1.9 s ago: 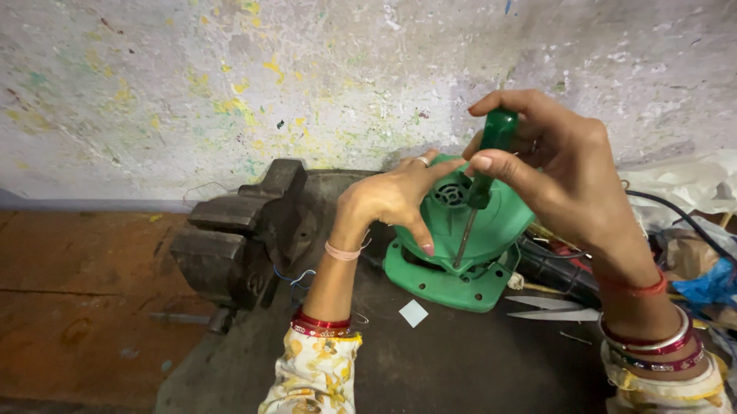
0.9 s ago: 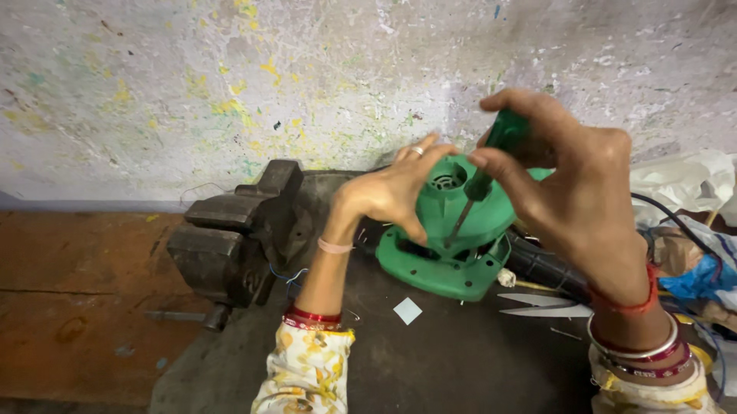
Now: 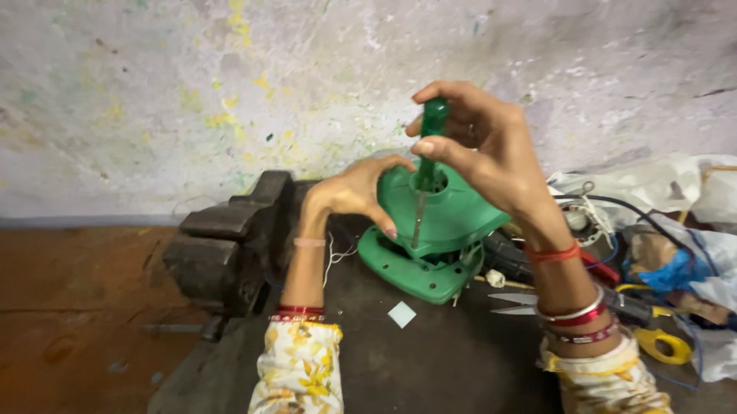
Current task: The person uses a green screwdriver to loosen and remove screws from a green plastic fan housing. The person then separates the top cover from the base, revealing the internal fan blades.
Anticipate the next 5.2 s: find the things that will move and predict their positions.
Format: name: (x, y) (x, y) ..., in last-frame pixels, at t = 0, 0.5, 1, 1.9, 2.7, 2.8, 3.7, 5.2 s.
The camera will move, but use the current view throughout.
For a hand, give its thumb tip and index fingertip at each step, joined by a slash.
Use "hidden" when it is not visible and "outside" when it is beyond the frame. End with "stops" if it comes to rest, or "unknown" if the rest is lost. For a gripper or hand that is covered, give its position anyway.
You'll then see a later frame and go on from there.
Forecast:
green-handled screwdriver: (426, 173) (406, 192) (417, 193) (425, 233) (413, 217) (411, 197) (386, 196) (379, 185)
green plastic blower fan housing: (435, 224) (433, 238) (436, 238) (449, 250) (435, 236) (437, 236) (441, 232) (442, 231)
left hand: (392, 235)/(413, 172) (396, 242)/(409, 186) (408, 227)/(422, 171) (405, 206)/(406, 190) (378, 217)/(386, 192) (378, 218)/(395, 193) (354, 210)/(391, 183) (382, 214)/(397, 197)
right hand: (420, 144)/(421, 98) (392, 159)/(389, 113) (417, 159)/(408, 115) (429, 159)/(424, 190) (412, 145)/(414, 182) (414, 122)/(418, 162) (371, 127)/(383, 159) (369, 110)/(361, 141)

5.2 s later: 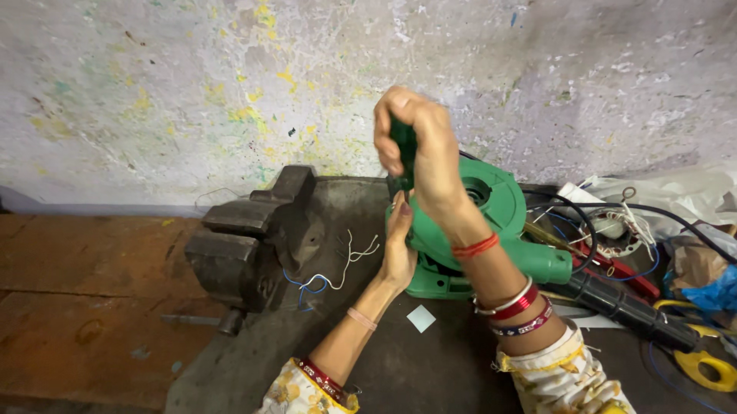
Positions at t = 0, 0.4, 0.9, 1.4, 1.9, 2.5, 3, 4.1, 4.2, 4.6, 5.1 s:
green-handled screwdriver: (404, 179) (408, 182) (401, 178) (407, 180) (416, 188) (406, 190) (420, 175) (407, 184) (409, 185) (417, 191) (410, 185)
left hand: (402, 208)/(418, 191) (407, 209)/(421, 186) (404, 207)/(419, 181) (410, 206)/(426, 183) (417, 216)/(426, 183) (416, 225)/(424, 189) (419, 220)/(421, 192) (415, 218)/(427, 190) (412, 223)/(424, 185) (416, 232)/(425, 188) (415, 225)/(423, 184)
right hand: (397, 99)/(387, 132) (403, 109)/(408, 153) (404, 91)/(381, 126) (411, 96)/(396, 128) (415, 93)/(422, 149) (403, 115)/(408, 164) (436, 83)/(418, 113) (395, 110)/(377, 131) (397, 105)/(381, 134) (410, 123)/(422, 162) (408, 108)/(395, 134)

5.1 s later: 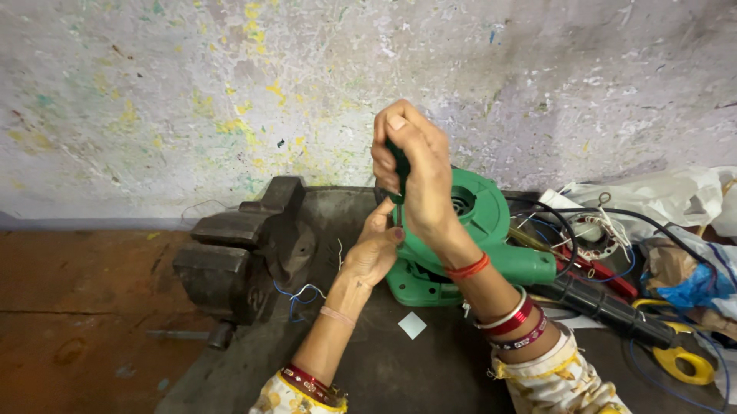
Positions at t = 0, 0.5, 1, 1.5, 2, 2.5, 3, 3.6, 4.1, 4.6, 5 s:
left hand: (404, 233)/(411, 193) (407, 240)/(413, 194) (410, 247)/(412, 206) (403, 227)/(414, 223) (401, 224)/(407, 217) (407, 236)/(416, 225) stops
right hand: (396, 121)/(384, 145) (402, 115)/(385, 131) (407, 113)/(393, 152) (407, 111)/(377, 115) (379, 152)/(384, 114) (404, 164)/(389, 126) (373, 156)/(384, 115) (383, 144)/(386, 113) (377, 140)/(390, 120) (382, 136)/(403, 114) (405, 139)/(405, 116)

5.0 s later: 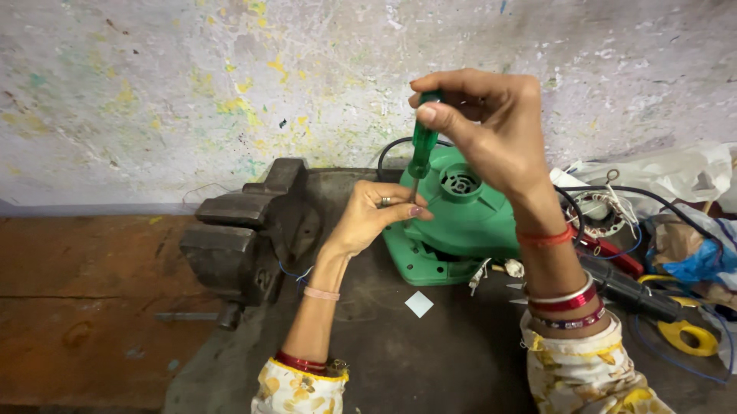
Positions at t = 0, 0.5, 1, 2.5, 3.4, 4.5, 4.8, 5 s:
green-handled screwdriver: (419, 162) (420, 159) (408, 164) (401, 162) (402, 159) (406, 161) stops
right hand: (421, 110)/(420, 85) (429, 105)/(415, 80) (399, 118)/(396, 79) (377, 128)/(397, 86) (383, 131)/(387, 91) (392, 136)/(391, 94) (396, 131)/(393, 86) (409, 131)/(395, 80)

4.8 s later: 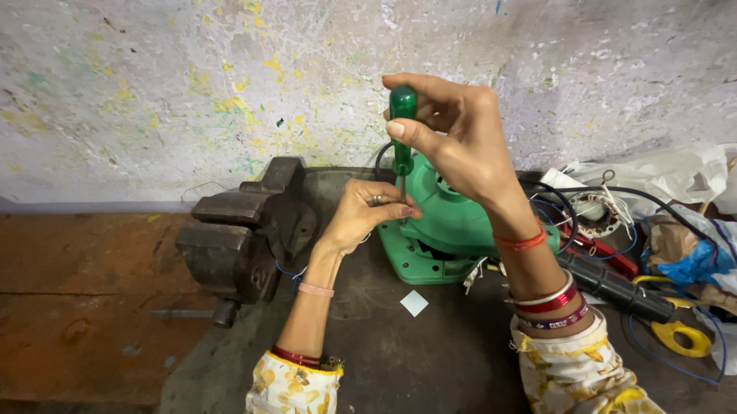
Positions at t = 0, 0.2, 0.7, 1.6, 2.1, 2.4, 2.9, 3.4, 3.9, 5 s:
right hand: (391, 129)/(388, 84) (403, 129)/(389, 78) (380, 130)/(390, 79) (384, 133)/(389, 79) (410, 125)/(396, 72) (398, 122)/(384, 78) (404, 114)/(399, 75) (392, 119)/(389, 79) (395, 128)/(384, 80) (397, 116)/(387, 72)

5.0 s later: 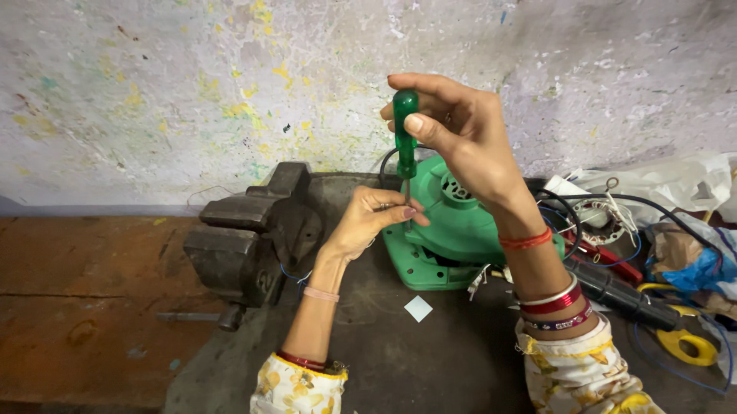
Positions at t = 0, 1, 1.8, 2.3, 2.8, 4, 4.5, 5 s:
right hand: (405, 123)/(396, 80) (402, 117)/(395, 72) (396, 123)/(399, 74) (399, 120)/(394, 71) (385, 133)/(397, 80) (391, 126)/(399, 84) (413, 109)/(399, 75) (404, 115)/(408, 69)

